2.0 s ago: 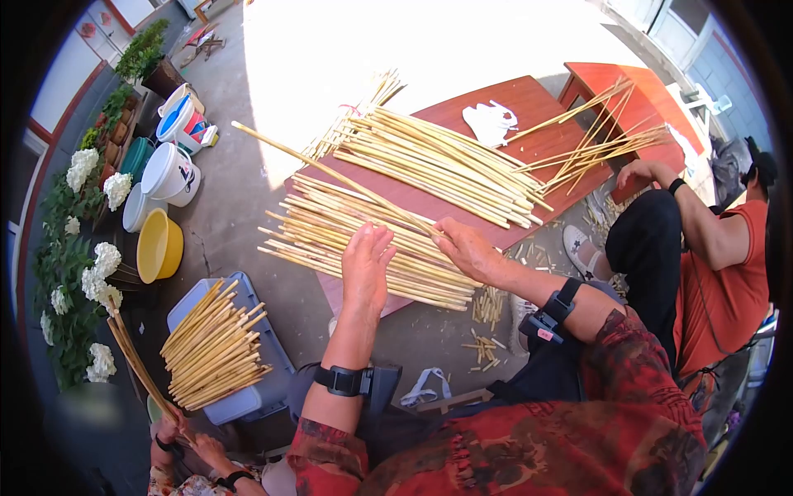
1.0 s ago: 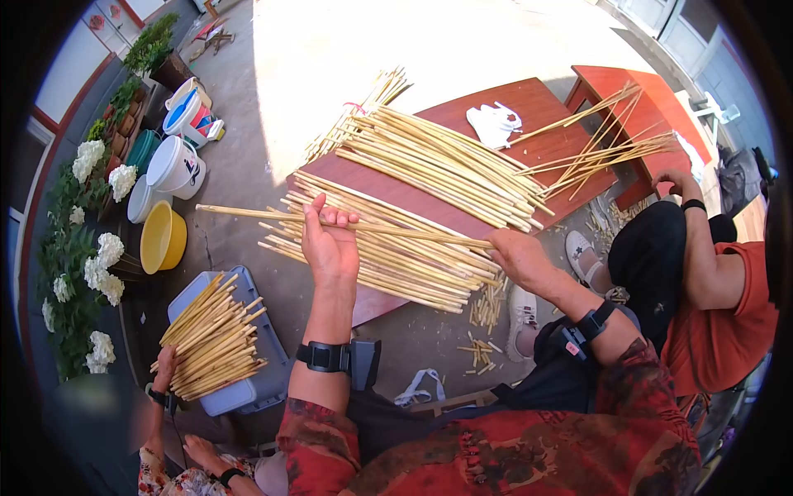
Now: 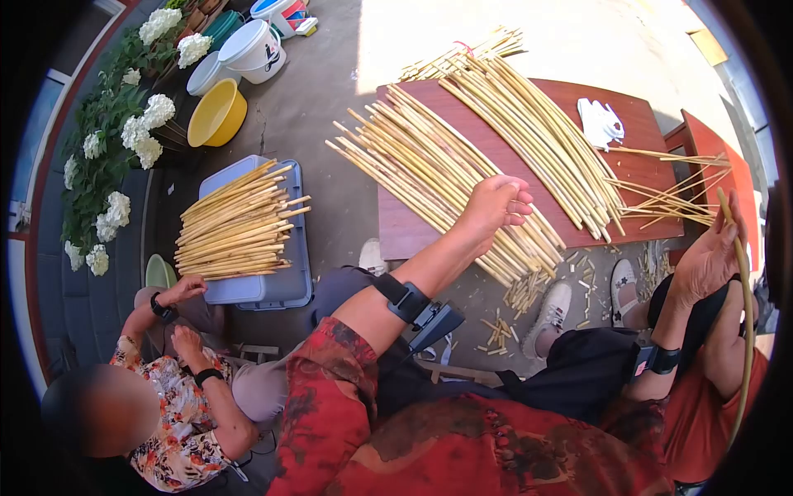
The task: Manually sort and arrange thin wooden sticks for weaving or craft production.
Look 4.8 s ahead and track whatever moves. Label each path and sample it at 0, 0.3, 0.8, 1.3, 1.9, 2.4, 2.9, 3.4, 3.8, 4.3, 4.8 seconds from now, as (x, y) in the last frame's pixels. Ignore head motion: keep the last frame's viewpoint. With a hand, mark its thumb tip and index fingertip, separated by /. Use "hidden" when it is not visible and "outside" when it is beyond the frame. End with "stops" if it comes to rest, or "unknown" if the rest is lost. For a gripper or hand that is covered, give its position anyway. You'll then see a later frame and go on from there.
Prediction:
long thin wooden stick: (748, 304) (754, 276) (751, 254) (679, 132) (444, 152) (451, 183) (498, 139) (459, 173) (482, 159) (500, 169) (478, 150)
left hand: (517, 186)/(527, 189) (511, 188)/(522, 190) (501, 190)/(512, 191) (491, 185)/(501, 185) (455, 169)/(475, 164) (372, 117)/(387, 105) (515, 195)/(527, 190) (421, 130)/(437, 122) (473, 155)/(488, 148) (510, 199)/(523, 194) (485, 167)/(500, 161)
right hand: (740, 232)/(744, 212) (746, 232)/(747, 214) (738, 227)/(738, 209) (628, 203)/(618, 188) (525, 257)/(510, 262) (535, 284)/(538, 291) (529, 237)/(522, 252) (521, 279)/(504, 288) (536, 265)/(517, 264) (541, 255)/(519, 262) (540, 263)/(518, 265)

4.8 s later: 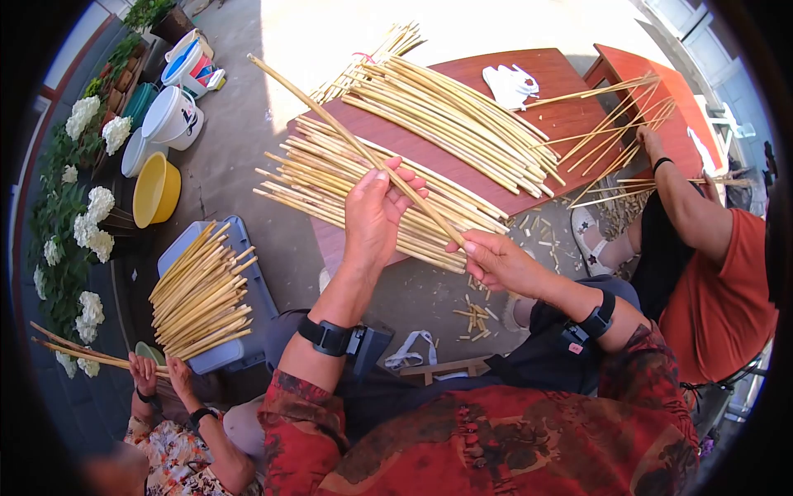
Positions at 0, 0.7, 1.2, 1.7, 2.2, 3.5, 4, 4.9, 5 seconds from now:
long thin wooden stick: (372, 159) (355, 163) (360, 161) (351, 164) (336, 180) (332, 204) (346, 205) (339, 180) (340, 183)
left hand: (383, 172)/(398, 161) (368, 176)/(381, 166) (378, 180)/(395, 172) (370, 182)/(390, 170) (293, 167)/(306, 150) (240, 192)/(254, 174) (294, 185)/(302, 164) (318, 176)/(329, 158) (316, 177)/(327, 159)
right hand: (468, 244)/(448, 253) (461, 252)/(443, 259) (464, 249)/(448, 255) (466, 256)/(463, 251) (481, 252)/(474, 230) (480, 238)/(473, 237) (469, 254)/(458, 270) (473, 243)/(467, 232) (473, 244)/(466, 229)

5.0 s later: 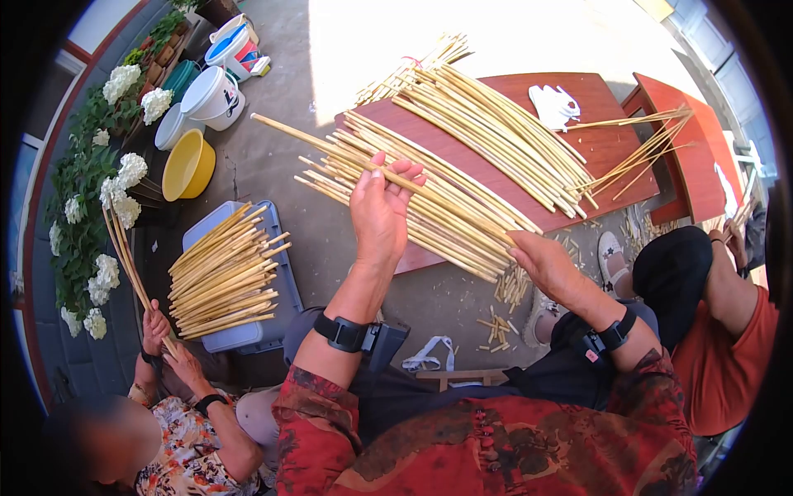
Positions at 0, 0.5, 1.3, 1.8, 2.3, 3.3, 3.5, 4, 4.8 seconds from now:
long thin wooden stick: (396, 179) (400, 177) (402, 184) (410, 178) (434, 204) (420, 196) (418, 199) (404, 190) (401, 174)
left hand: (375, 169)/(386, 154) (392, 173)/(405, 159) (340, 162)/(353, 148) (403, 176)/(414, 160) (302, 160)/(314, 145) (293, 164)/(300, 150) (284, 166)/(293, 152) (407, 187)/(422, 178) (420, 188)/(431, 171)
right hand: (515, 253)/(510, 239) (518, 251)/(513, 230) (524, 249)/(521, 227) (513, 249)/(508, 234) (529, 250)/(523, 229) (542, 244)/(537, 230) (540, 244)/(536, 231) (510, 241)/(505, 222) (490, 257)/(477, 259)

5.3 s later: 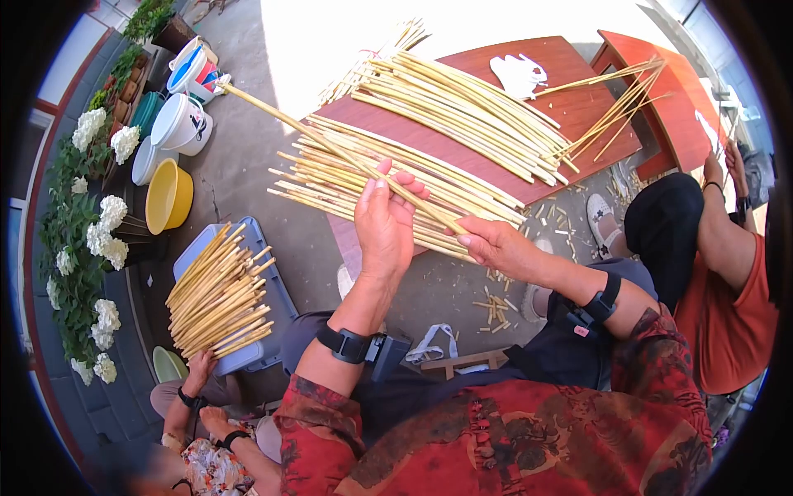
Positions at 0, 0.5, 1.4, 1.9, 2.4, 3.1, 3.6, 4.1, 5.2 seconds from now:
long thin wooden stick: (359, 162) (351, 157) (347, 163) (365, 187) (356, 177) (364, 137) (364, 133) (361, 136) (347, 151)
left hand: (374, 177)/(386, 158) (364, 172)/(379, 153) (390, 187)/(407, 170) (249, 184)/(258, 168) (411, 187)/(416, 169) (453, 195)/(441, 164) (419, 172)/(423, 153) (430, 180)/(435, 160) (432, 190)/(434, 170)
right hand: (461, 241)/(450, 237) (467, 238)/(461, 219) (467, 236)/(457, 217) (515, 209)/(505, 190) (467, 221)/(461, 198) (460, 213)/(450, 198) stops

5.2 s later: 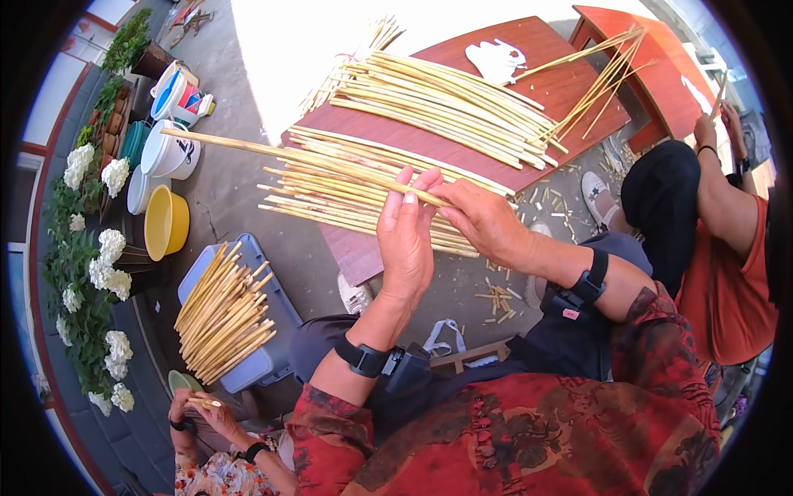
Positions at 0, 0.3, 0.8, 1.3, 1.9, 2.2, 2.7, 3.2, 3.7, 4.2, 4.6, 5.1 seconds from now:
long thin wooden stick: (322, 162) (324, 170) (335, 165) (333, 169) (338, 161) (339, 161) (340, 141) (345, 130) (350, 136) (365, 139) (339, 160) (335, 163)
left hand: (411, 191)/(413, 169) (360, 176)/(365, 155) (368, 172)/(370, 152) (412, 182)/(416, 161) (416, 183)/(411, 160) (389, 173)/(389, 151) (403, 184)/(399, 147) (421, 183)/(419, 161) (409, 180)/(411, 163) (439, 206)/(433, 182) (383, 191)/(385, 173) (393, 198)/(390, 176)
right hand: (446, 214)/(433, 191) (454, 213)/(440, 189) (461, 209)/(446, 185) (463, 206)/(441, 181) (464, 206)/(450, 183) (466, 205)/(449, 180) (455, 224)/(441, 217) (457, 217)/(440, 201) (451, 224)/(440, 217) (445, 219)/(437, 223) (432, 240)/(426, 246) (434, 233)/(423, 240)

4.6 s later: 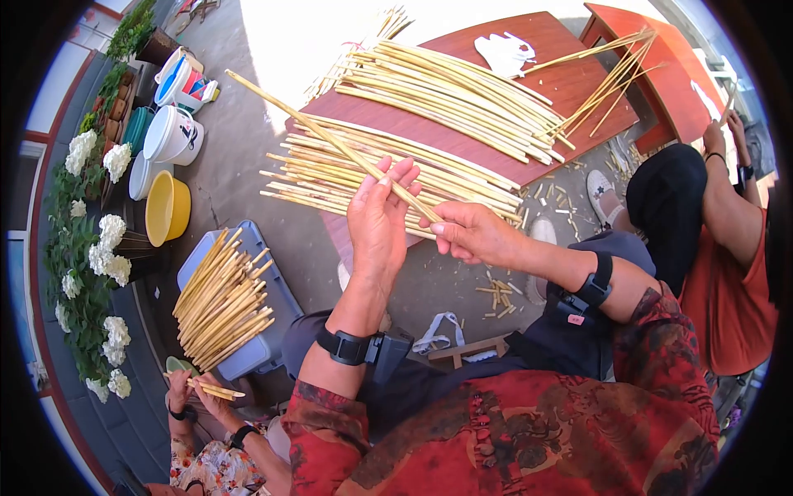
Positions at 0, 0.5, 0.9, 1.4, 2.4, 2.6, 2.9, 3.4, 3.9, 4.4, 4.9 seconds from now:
long thin wooden stick: (343, 146) (339, 149) (332, 175) (290, 206) (380, 202) hidden hidden hidden hidden hidden hidden
long thin wooden stick: hidden hidden hidden hidden hidden hidden hidden hidden hidden (340, 229) (321, 244)
left hand: (386, 179)/(389, 161) (397, 186)/(395, 164) (390, 188)/(404, 179) (293, 184)/(309, 174) (202, 234)/(207, 210) (199, 236)/(203, 213) (195, 236)/(199, 215) (211, 212)/(214, 193) (246, 178)/(255, 161) (251, 184)/(259, 168) (246, 180)/(253, 164)
right hand: (436, 230)/(429, 236) (437, 224)/(426, 230) (439, 240)/(433, 244) (435, 261)/(441, 259) (503, 256)/(502, 240) (474, 238)/(470, 223) (467, 231)/(460, 217) (459, 226)/(449, 217) (478, 195)/(470, 184) (469, 161)/(466, 148) (390, 262)/(377, 252)

